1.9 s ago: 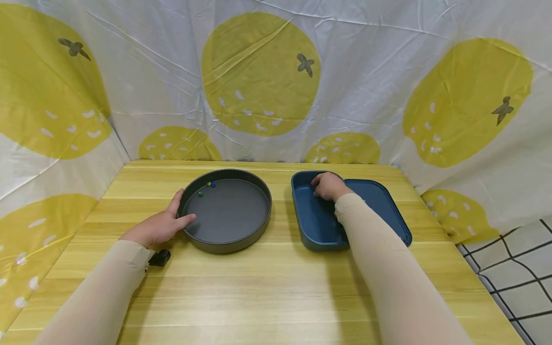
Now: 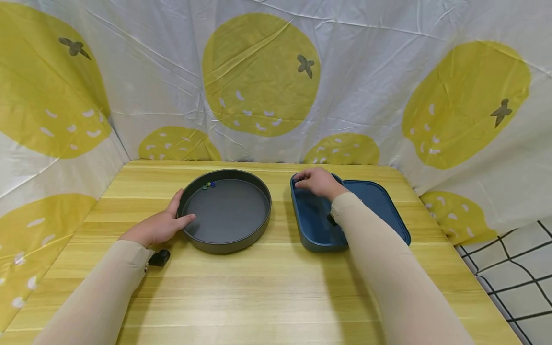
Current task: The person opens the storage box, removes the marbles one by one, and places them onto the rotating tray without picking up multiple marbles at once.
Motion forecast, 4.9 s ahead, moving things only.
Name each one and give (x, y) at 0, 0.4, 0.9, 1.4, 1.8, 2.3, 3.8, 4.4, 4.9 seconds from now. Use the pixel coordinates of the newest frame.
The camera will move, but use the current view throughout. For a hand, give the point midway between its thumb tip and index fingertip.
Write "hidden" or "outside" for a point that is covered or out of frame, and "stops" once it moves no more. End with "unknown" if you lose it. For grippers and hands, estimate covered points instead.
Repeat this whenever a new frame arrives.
blue glass marble: (294, 180) (284, 174) (255, 177) (238, 181) (221, 182) stops
right hand: (300, 183) (289, 174) (260, 177) (244, 182) (241, 182) (281, 171) (302, 198) stops

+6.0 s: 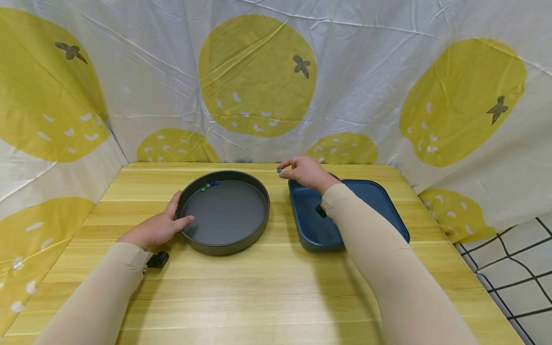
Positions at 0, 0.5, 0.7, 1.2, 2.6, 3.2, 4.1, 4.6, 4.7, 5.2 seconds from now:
blue glass marble: (279, 171) (255, 174) (246, 177) (238, 179) (210, 192) stops
right hand: (283, 172) (259, 176) (251, 178) (241, 182) (272, 170) (309, 173) (317, 172) (323, 200) (323, 202) (310, 202)

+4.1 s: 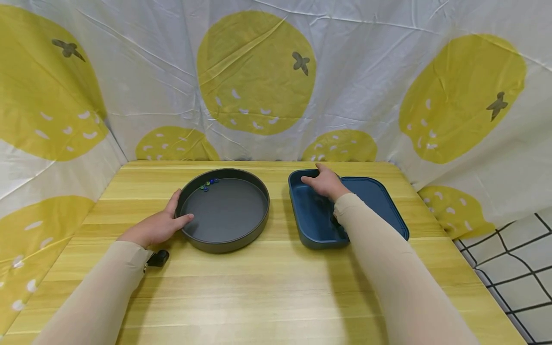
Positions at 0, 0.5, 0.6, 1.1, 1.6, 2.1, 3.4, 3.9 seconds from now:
right hand: (316, 170) (322, 197) (322, 200) (310, 200) (303, 203) (303, 203) (302, 201) (303, 193)

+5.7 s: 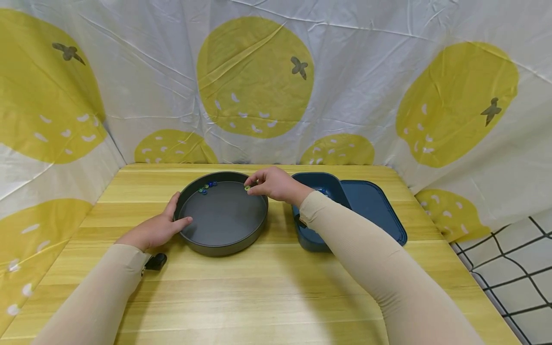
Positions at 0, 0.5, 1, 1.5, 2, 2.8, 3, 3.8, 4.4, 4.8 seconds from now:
yellow-green glass marble: (247, 188) (241, 188) (213, 187) stops
right hand: (251, 191) (246, 190) (255, 182) (302, 185) (306, 197) (299, 198) (299, 199) (300, 200) (300, 197) (302, 183)

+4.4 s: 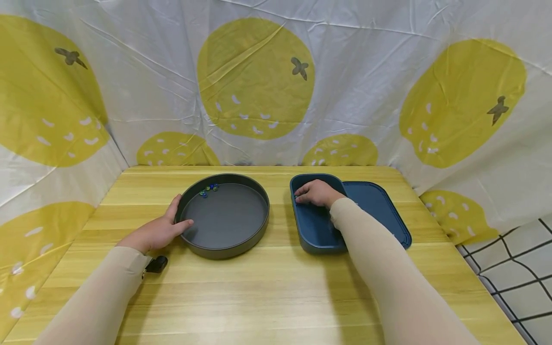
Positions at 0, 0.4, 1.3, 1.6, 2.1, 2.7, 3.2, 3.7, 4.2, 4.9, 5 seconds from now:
green glass marble: (297, 197) (299, 184) (265, 176) (253, 180) (241, 186) (207, 197) stops
right hand: (301, 199) (303, 185) (270, 179) (257, 183) (246, 188) (255, 181) (300, 178) (309, 182) (308, 180) (303, 210) (302, 209)

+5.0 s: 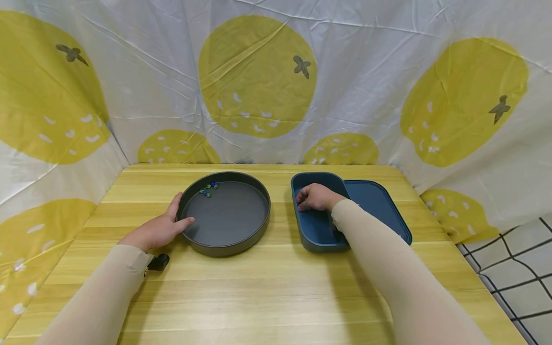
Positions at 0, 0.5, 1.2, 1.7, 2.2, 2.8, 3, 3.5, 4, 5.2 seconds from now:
light blue glass marble: hidden (299, 204) (298, 204) (298, 204) (299, 202) (299, 184) (295, 180) (273, 178) (252, 180) (238, 196)
right hand: (304, 208) (304, 207) (304, 207) (304, 207) (304, 204) (305, 187) (301, 182) (278, 180) (257, 182) (242, 187)

